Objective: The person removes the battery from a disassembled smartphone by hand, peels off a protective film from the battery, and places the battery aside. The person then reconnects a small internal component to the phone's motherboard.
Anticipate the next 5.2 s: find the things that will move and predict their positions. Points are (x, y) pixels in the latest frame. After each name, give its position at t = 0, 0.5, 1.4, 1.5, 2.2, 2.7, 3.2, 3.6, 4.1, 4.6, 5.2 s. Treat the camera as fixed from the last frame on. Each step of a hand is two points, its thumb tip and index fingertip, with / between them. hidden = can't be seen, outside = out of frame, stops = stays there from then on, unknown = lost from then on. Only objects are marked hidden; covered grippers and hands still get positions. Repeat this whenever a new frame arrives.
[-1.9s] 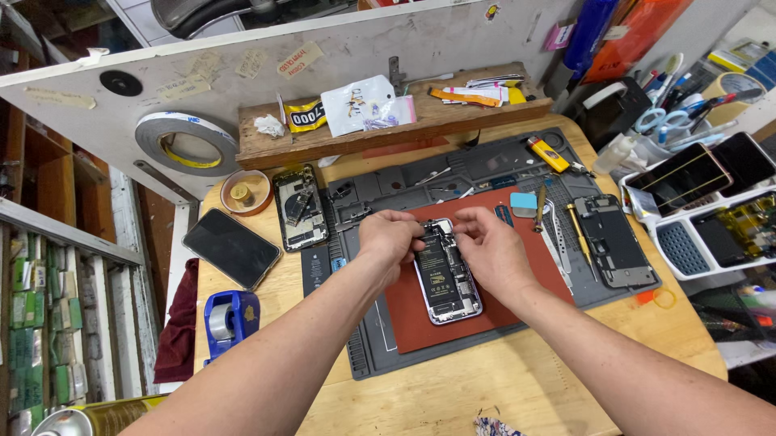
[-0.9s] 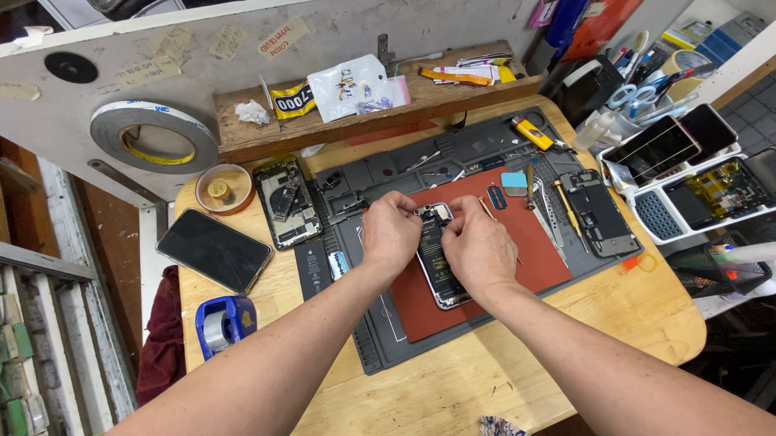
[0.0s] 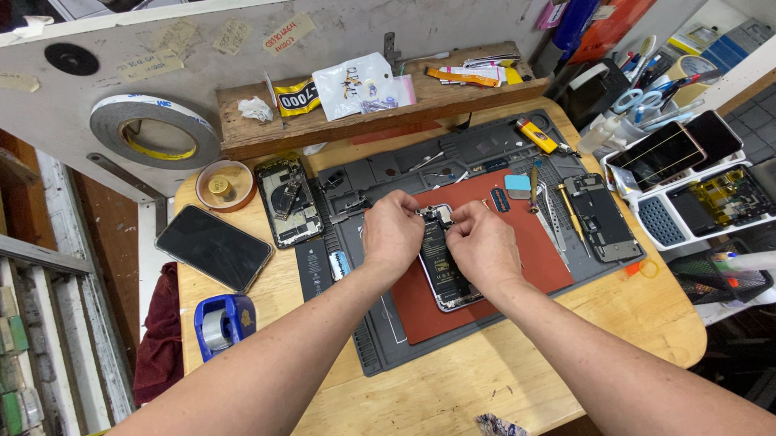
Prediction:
right hand: (454, 233)/(454, 219) (452, 236)/(452, 229) (453, 232)/(454, 223) (453, 232)/(455, 224) (453, 238)/(455, 224) (465, 236)/(460, 228) (450, 235)/(450, 222) (449, 234)/(447, 224) (449, 235)/(446, 225) (441, 234)/(436, 218) (439, 232)/(427, 219)

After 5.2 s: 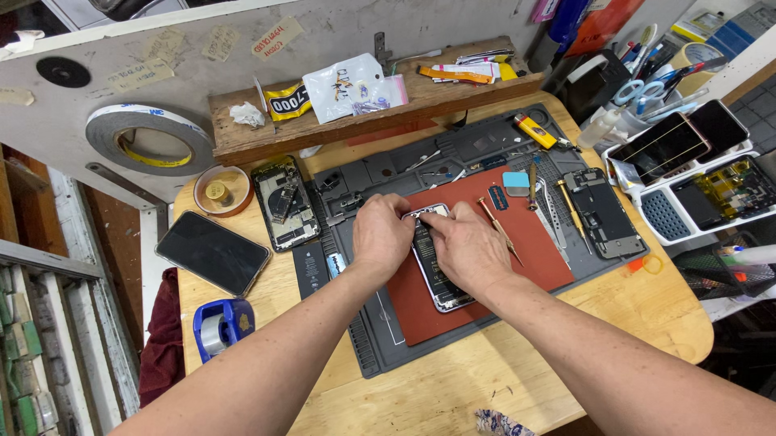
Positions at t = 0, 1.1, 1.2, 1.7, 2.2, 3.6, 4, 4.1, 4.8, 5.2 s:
right hand: (435, 232)/(423, 220) (461, 245)/(452, 226) (461, 245)/(456, 236) (464, 229)/(450, 223) (459, 246)/(442, 233) (448, 218)/(448, 214) (449, 221)/(445, 220) (449, 229)/(444, 224) stops

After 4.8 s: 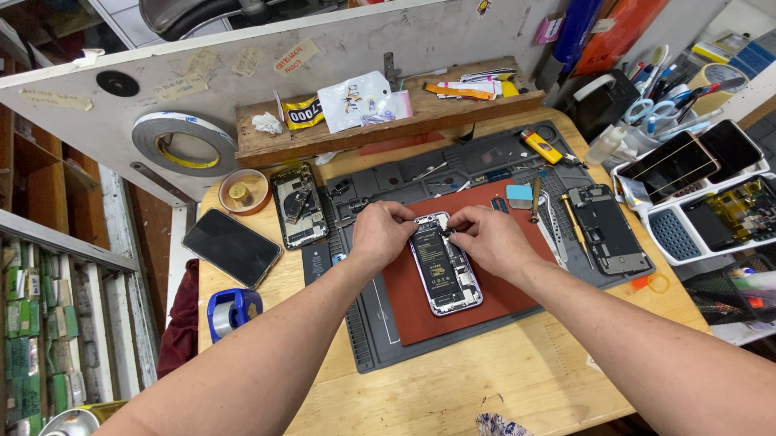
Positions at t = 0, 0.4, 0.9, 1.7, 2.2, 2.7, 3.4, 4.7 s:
right hand: (452, 238)/(451, 227) (453, 237)/(448, 232) (454, 253)/(445, 238) (456, 239)/(452, 230) (452, 229)/(455, 229) (453, 227)/(454, 228) (450, 237)/(461, 208) (449, 239)/(452, 231)

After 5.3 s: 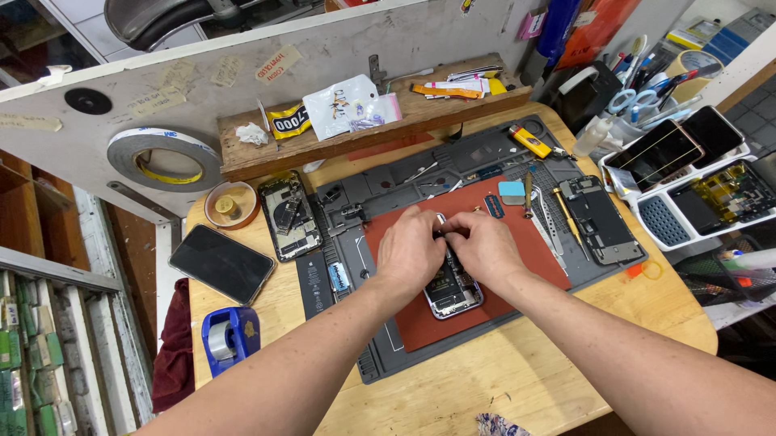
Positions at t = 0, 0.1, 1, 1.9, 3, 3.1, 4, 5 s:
small black flex cable component: (438, 231) (439, 231) (436, 230) (437, 230) (439, 230) (440, 231) (438, 227) (421, 206)
left hand: (438, 242)/(435, 234) (434, 240)/(436, 237) (438, 240)/(437, 231) (437, 237)/(437, 234) (432, 228)/(432, 233) (432, 228)/(431, 231) (428, 238)/(432, 234) (420, 235)/(407, 236)
right hand: (450, 235)/(446, 231) (448, 235)/(448, 229) (446, 235)/(444, 230) (447, 236)/(443, 231) (443, 240)/(446, 230) (444, 241)/(447, 231) (445, 228)/(446, 225) (436, 205)/(420, 186)

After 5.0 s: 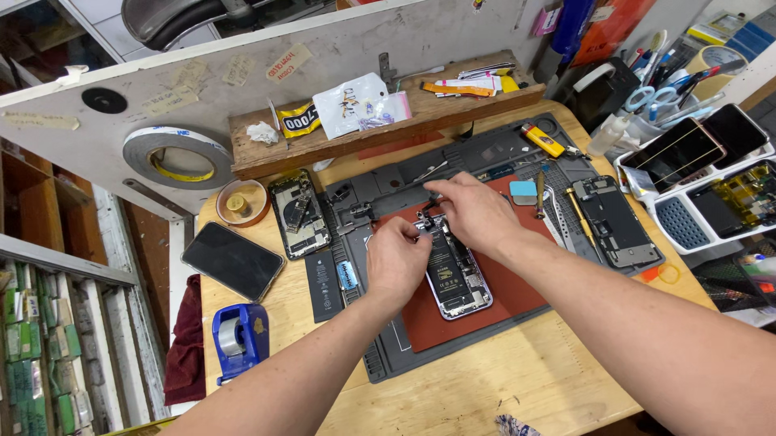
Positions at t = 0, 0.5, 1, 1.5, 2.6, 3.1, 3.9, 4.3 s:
small black flex cable with camera module: hidden (418, 191) (443, 243) (438, 242) (434, 231) stops
right hand: (445, 206)/(429, 187) (435, 198)/(431, 194) (457, 244)/(460, 238) (451, 252)/(456, 245) (467, 248)/(468, 244) (463, 250)/(460, 243) (460, 253)/(458, 245) (460, 258)/(455, 247)

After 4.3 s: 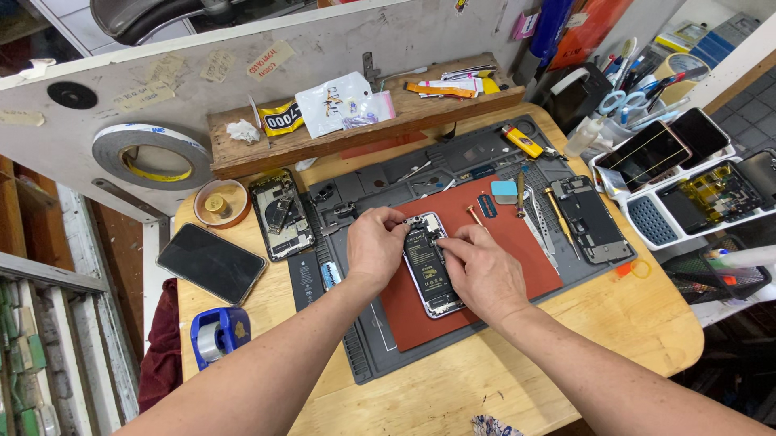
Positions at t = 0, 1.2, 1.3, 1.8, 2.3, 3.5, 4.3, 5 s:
right hand: (447, 254)/(441, 243) (445, 255)/(438, 237) (446, 254)/(437, 237) (447, 258)/(438, 239) (455, 253)/(446, 238) (448, 261)/(437, 241) (430, 243)/(441, 236) (433, 238)/(442, 237)

